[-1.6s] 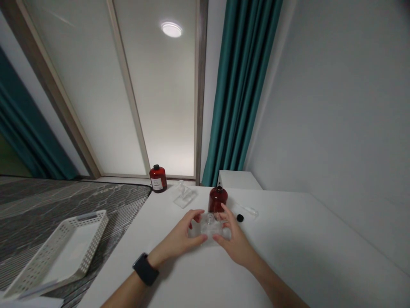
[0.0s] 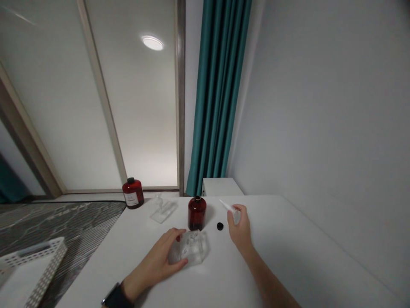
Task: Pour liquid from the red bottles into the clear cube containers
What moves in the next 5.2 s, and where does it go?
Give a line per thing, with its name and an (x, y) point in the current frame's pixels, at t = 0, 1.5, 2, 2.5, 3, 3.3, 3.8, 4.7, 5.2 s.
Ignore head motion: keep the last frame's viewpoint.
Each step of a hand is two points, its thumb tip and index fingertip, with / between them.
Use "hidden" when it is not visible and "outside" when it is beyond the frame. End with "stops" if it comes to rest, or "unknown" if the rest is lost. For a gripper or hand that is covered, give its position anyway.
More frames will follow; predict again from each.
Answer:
clear cube container: (193, 246) (186, 247) (189, 251) (187, 250) (187, 251) (187, 252) (188, 252) (187, 261) (188, 259)
clear pump head with tube: (232, 210) (192, 244) (194, 240) (192, 239) (192, 240) (191, 241) (191, 242) (190, 249) (191, 248)
left hand: (182, 258)/(187, 233) (185, 263)/(189, 230) (186, 267)/(190, 235) (185, 264)/(189, 235) (185, 265)/(188, 237) (184, 265)/(188, 238) (186, 266)/(188, 240) (183, 272)/(189, 245) (185, 270)/(189, 243)
right hand: (231, 210)/(233, 208) (198, 245)/(192, 237) (198, 246)/(194, 227) (195, 248)/(192, 226) (193, 249)/(193, 227) (193, 249)/(193, 227) (192, 251)/(194, 227) (194, 252)/(192, 230) (194, 251)/(192, 230)

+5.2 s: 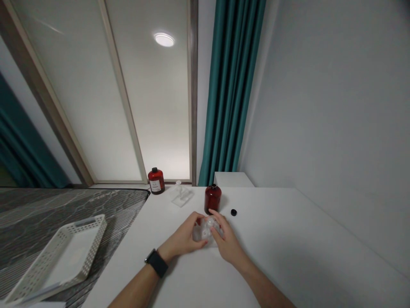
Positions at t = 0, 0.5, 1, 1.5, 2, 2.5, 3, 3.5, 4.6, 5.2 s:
clear cube container: (207, 232) (206, 231) (208, 230) (209, 231) (207, 232) (239, 205) (248, 204) stops
clear cube container: (181, 195) (181, 195) (181, 195) (181, 195) (181, 196) (200, 226) (208, 231) (204, 231) (235, 205) (218, 201)
red bottle with white label: (213, 198) (213, 198) (213, 198) (213, 198) (213, 198) (213, 198) (213, 198) (213, 198) (208, 203) (195, 212)
left hand: (205, 241)/(207, 221) (204, 242)/(208, 219) (206, 239)/(207, 219) (172, 203)/(167, 195) (181, 198)/(176, 190) (190, 236)/(193, 217) (199, 243)/(203, 221) (202, 243)/(201, 221) (212, 208)/(207, 190) (197, 218)/(192, 197)
right hand: (212, 227)/(209, 211) (211, 228)/(208, 212) (212, 225)/(211, 210) (210, 229)/(211, 211) (207, 238)/(209, 211) (235, 208)/(244, 193) (246, 202)/(255, 192) (210, 241)/(209, 212) (232, 210)/(242, 196) (217, 205)/(224, 189)

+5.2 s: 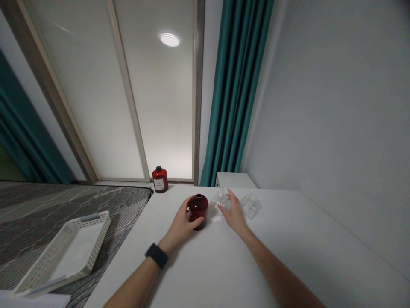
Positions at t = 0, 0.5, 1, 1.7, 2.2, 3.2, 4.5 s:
red bottle with white label: (198, 211) (198, 211) (199, 216) (204, 219) (204, 222) (209, 225) (210, 225)
black bottle cap: hidden (237, 212) (236, 212) (227, 208) (228, 208) (211, 212) (211, 211)
left hand: (200, 217)/(195, 196) (198, 217)/(195, 197) (194, 217)/(195, 202) (208, 225)/(202, 205) (199, 219)/(202, 204) (209, 228)/(205, 213) (209, 228)/(205, 213)
right hand: (220, 205)/(227, 189) (237, 215)/(234, 202) (238, 217)/(233, 205) (225, 209)/(222, 206) (230, 206)/(227, 205) (214, 213)/(210, 212) (215, 216)/(213, 215)

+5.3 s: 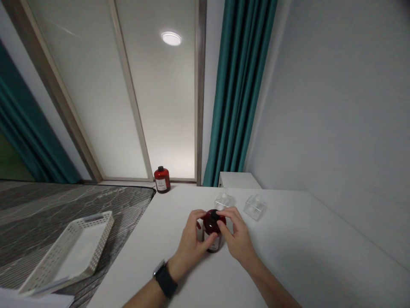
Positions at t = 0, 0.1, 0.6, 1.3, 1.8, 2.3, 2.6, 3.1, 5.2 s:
red bottle with white label: (213, 229) (213, 229) (213, 232) (212, 231) (212, 231) (212, 231) (212, 231) (211, 231) (175, 182)
black bottle cap: (214, 215) (214, 215) (215, 215) (215, 214) (215, 214) (215, 213) (214, 213) (214, 215) (176, 171)
left hand: (213, 231)/(208, 215) (213, 232)/(208, 216) (215, 217)/(215, 213) (217, 216)/(212, 216) (216, 216)/(213, 216) (216, 216)/(212, 215) (217, 216)/(213, 216) (211, 216)/(211, 214) (165, 192)/(161, 183)
right hand: (220, 220)/(215, 215) (221, 221)/(216, 215) (221, 222)/(220, 210) (219, 225)/(219, 210) (215, 227)/(220, 205) (215, 228)/(219, 205) (215, 227)/(219, 205) (216, 227)/(216, 211) (176, 178)/(178, 171)

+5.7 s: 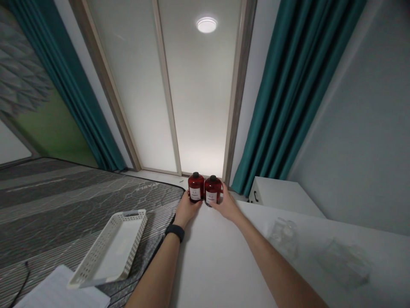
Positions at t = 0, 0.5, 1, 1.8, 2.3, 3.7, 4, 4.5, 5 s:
clear cube container: (345, 264) (345, 264) (345, 264) (345, 264) (345, 264) (345, 264) (340, 256) (317, 251) (288, 260)
clear cube container: (284, 239) (284, 239) (284, 239) (284, 239) (284, 239) (281, 235) (282, 238) (284, 244) (262, 249)
left hand: (200, 202)/(195, 191) (200, 202)/(195, 192) (200, 202)/(196, 191) (199, 203)/(194, 192) (198, 204)/(195, 190) (286, 252)/(279, 219) (295, 255)/(288, 229) (290, 259)/(284, 241) (265, 273)/(261, 253)
right hand: (211, 203)/(220, 180) (213, 206)/(217, 184) (212, 207)/(216, 184) (213, 206)/(217, 185) (213, 207)/(217, 185) (336, 251)/(314, 225) (368, 263)/(367, 241) (330, 261)/(335, 241) (306, 288)/(301, 254)

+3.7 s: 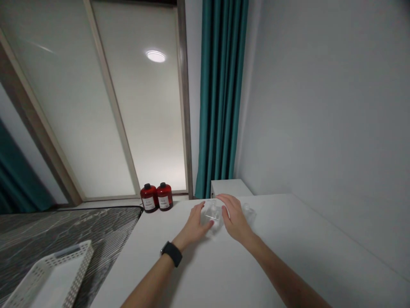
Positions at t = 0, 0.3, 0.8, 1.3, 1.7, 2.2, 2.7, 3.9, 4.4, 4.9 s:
clear cube container: (248, 216) (243, 215) (237, 219) (220, 231) (223, 232) (221, 233) (218, 233) (219, 236) stops
clear cube container: (212, 215) (214, 217) (214, 220) (200, 228) (202, 232) stops
left hand: (210, 222)/(207, 203) (217, 223)/(214, 207) (213, 226)/(210, 216) (197, 241)/(194, 228) (196, 240)/(194, 234) (196, 240)/(194, 234) (197, 240)/(194, 234) (207, 243)/(197, 227) (207, 242)/(197, 227) (196, 242)/(196, 230)
right hand: (224, 207)/(214, 196) (245, 210)/(244, 199) (236, 220)/(239, 207) (221, 239)/(218, 220) (220, 244)/(220, 220) (221, 243)/(221, 221) (214, 229)/(212, 220) (217, 234)/(212, 223) (217, 230)/(214, 220) (221, 244)/(219, 220)

